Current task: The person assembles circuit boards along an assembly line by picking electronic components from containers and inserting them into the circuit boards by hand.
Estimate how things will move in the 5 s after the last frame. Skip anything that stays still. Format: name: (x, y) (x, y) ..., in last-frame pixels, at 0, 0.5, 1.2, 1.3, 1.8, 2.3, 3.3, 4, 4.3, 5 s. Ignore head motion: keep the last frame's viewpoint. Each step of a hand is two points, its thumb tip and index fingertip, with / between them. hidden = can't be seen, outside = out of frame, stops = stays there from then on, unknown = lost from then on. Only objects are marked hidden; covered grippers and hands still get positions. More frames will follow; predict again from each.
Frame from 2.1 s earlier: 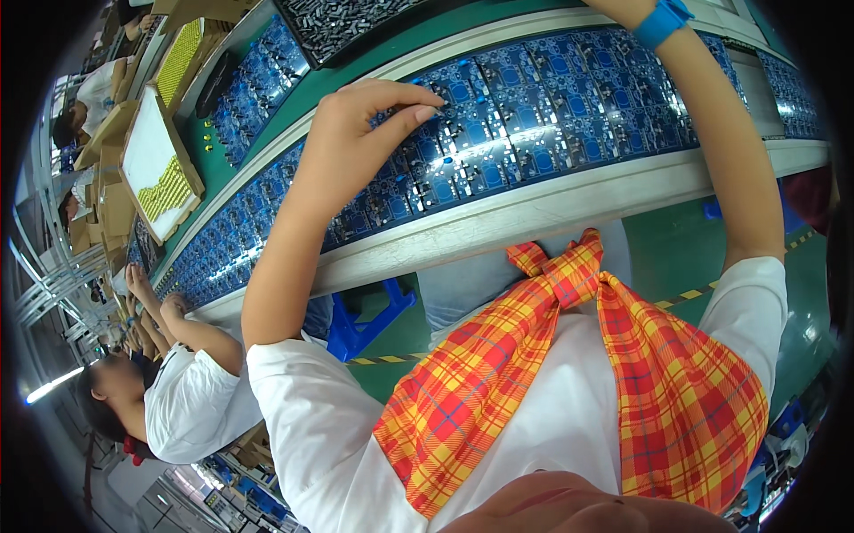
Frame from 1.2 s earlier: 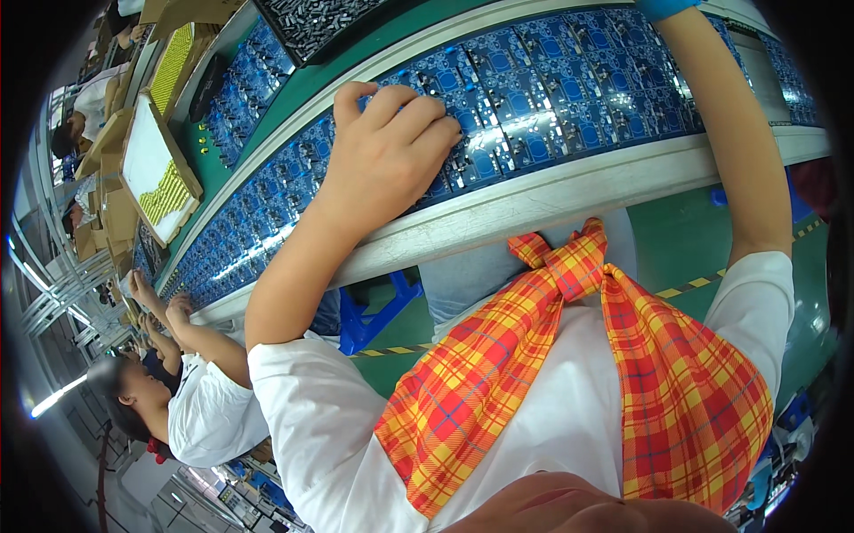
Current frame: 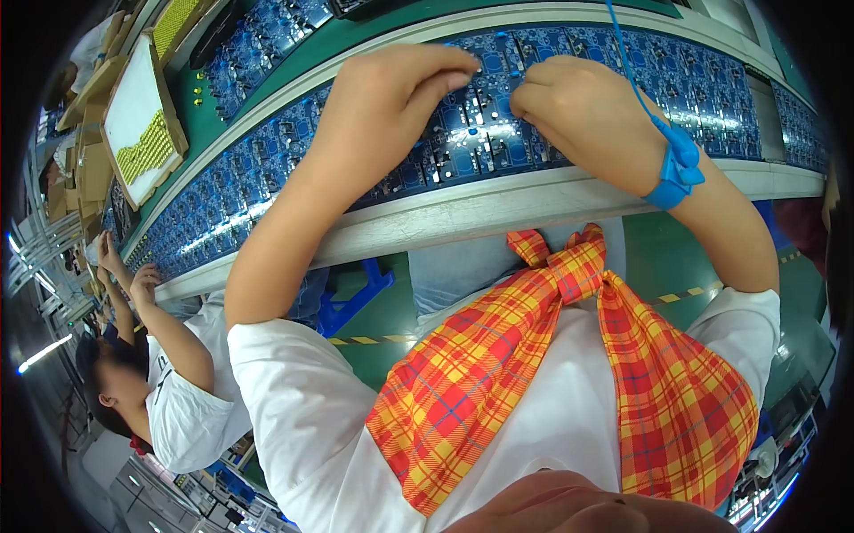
black cylindrical capacitor: (476, 72) (466, 120) (497, 167) (500, 168) hidden hidden hidden hidden hidden hidden
left hand: (462, 75)/(470, 57) (450, 121)/(457, 107) (478, 167)/(495, 161) (479, 165)/(497, 162) (484, 163)/(504, 157) (480, 166)/(505, 161) (476, 174)/(494, 166) outside outside (487, 31)/(498, 16)
right hand: (540, 114)/(528, 105) (569, 43)/(551, 23) outside outside outside outside unknown

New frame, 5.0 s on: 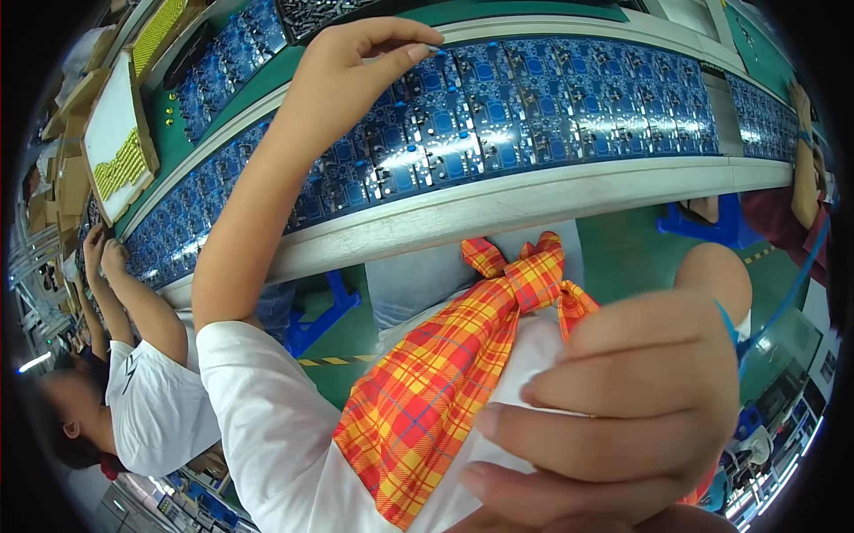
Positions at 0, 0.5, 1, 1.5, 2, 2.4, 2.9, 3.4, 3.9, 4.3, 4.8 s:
black cylindrical capacitor: (436, 47) (469, 75) hidden hidden hidden hidden hidden hidden hidden hidden hidden
black cylindrical capacitor: hidden hidden hidden hidden hidden (431, 44) (411, 63) (424, 75) (467, 115) hidden hidden
left hand: (421, 50)/(434, 36) (453, 70)/(463, 67) (460, 63)/(467, 60) outside outside (417, 42)/(421, 31) (396, 68)/(403, 57) (412, 73)/(418, 65) (448, 110)/(457, 99) (457, 112)/(470, 112) (447, 107)/(472, 107)
right hand: (517, 443)/(479, 456) outside outside (520, 67)/(508, 58) (519, 74)/(512, 68) (525, 107)/(499, 84) (543, 489)/(514, 517) (525, 459)/(502, 468) outside outside outside

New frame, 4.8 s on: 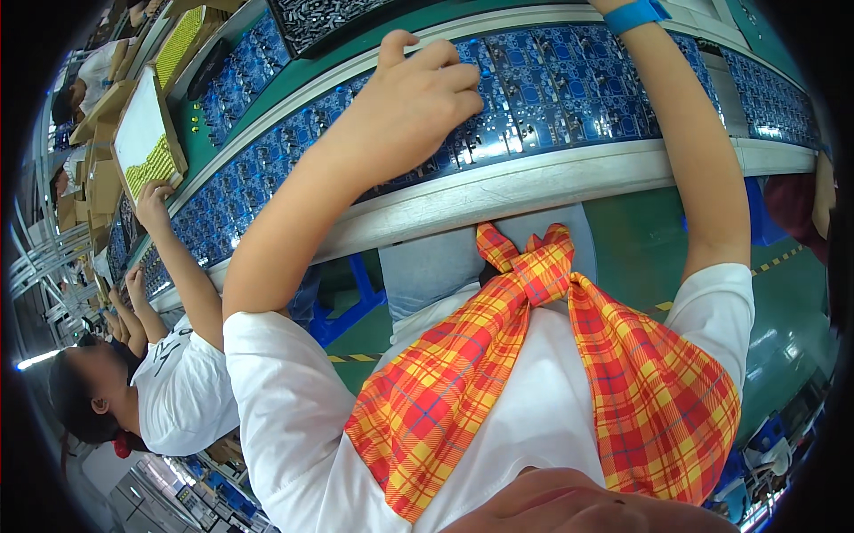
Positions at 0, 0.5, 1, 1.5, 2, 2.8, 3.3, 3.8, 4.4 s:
black cylindrical capacitor: hidden hidden hidden hidden (422, 54) (450, 117) (453, 126) (463, 136) (471, 148)
small blue disc component: hidden (526, 27) (522, 45) (495, 74) (500, 76) (495, 114) (489, 110) (487, 113) hidden
left hand: (443, 108)/(468, 106) (603, 418)/(616, 397) (430, 145)/(448, 126) outside (402, 58)/(403, 53) (434, 118)/(445, 106) (434, 127)/(446, 115) (439, 136)/(451, 125) (449, 145)/(462, 138)
right hand: outside (538, 26)/(530, 18) (537, 51)/(526, 40) (531, 84)/(494, 79) (527, 83)/(509, 72) (510, 110)/(502, 103) (499, 111)/(494, 104) (497, 110)/(494, 106) (501, 59)/(487, 46)

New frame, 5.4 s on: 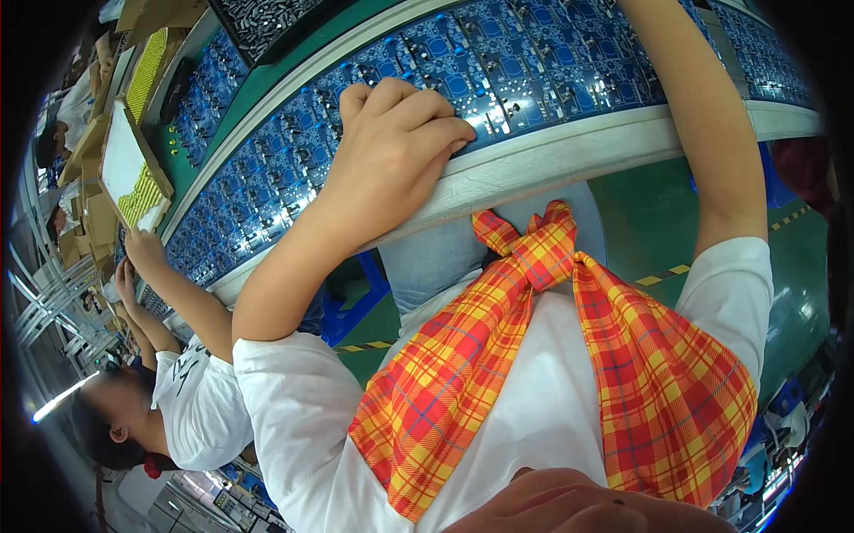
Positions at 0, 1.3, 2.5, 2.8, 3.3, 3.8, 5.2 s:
left hand: (442, 143)/(462, 135) outside (486, 35)/(493, 26) (478, 35)/(485, 36) (477, 28)/(484, 26) (478, 30)/(487, 28) outside
right hand: outside outside outside outside outside outside (539, 28)/(533, 20)

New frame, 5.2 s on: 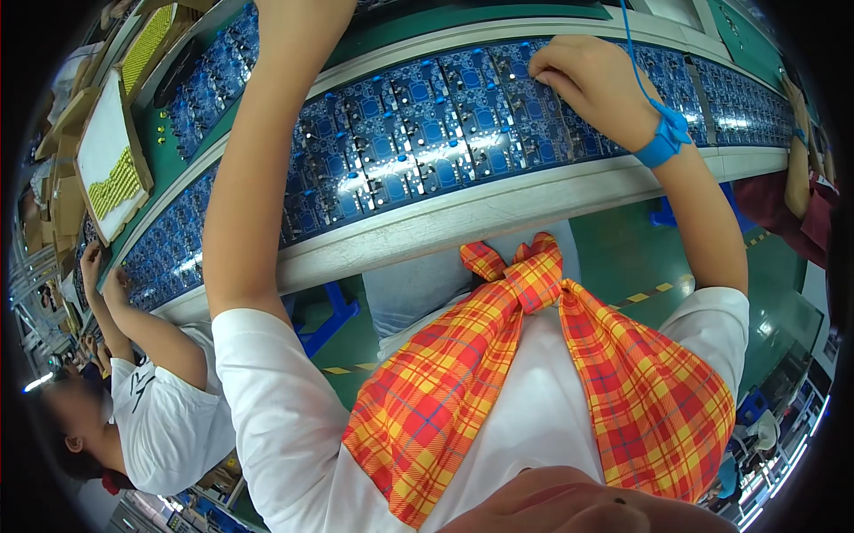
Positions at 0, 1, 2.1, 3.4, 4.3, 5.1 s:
black cylindrical capacitor: hidden hidden hidden (509, 105) (524, 159) (527, 146)
left hand: outside (480, 85)/(489, 71) (505, 110)/(513, 109) (494, 105)/(499, 92) (501, 152)/(517, 155) (495, 115)/(517, 100)
right hand: (545, 73)/(541, 65) (534, 51)/(532, 39) outside outside outside outside

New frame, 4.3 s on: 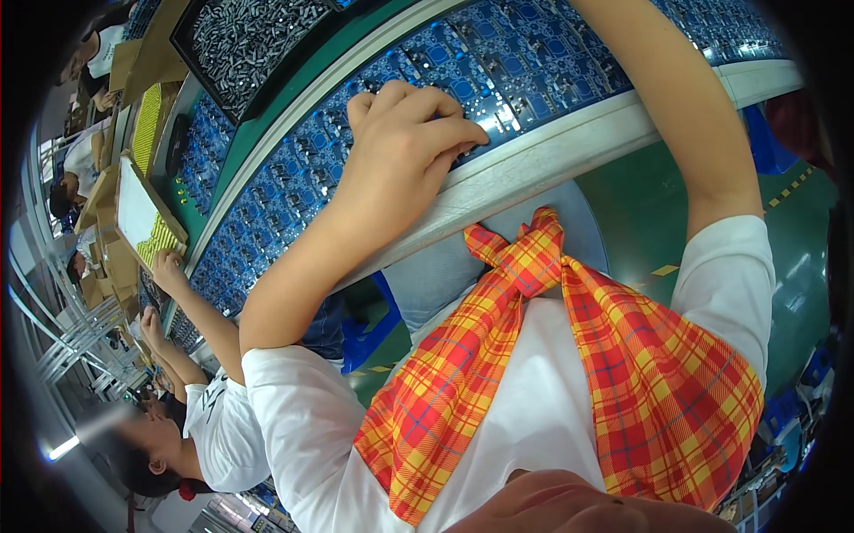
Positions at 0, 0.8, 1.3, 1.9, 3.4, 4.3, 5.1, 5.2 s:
black cylindrical capacitor: hidden hidden hidden (396, 9) (476, 39) hidden hidden hidden
small blue disc component: hidden hidden hidden hidden hidden outside (508, 32) (512, 35)
left hand: (457, 142)/(474, 140) (434, 108)/(451, 85) (268, 28)/(270, 27) (383, 8)/(383, 6) (462, 38)/(469, 34) (439, 23)/(449, 20) outside/(318, 1) (361, 1)/(358, 1)
right hand: outside outside outside outside outside outside (520, 26)/(510, 20) (524, 24)/(512, 19)

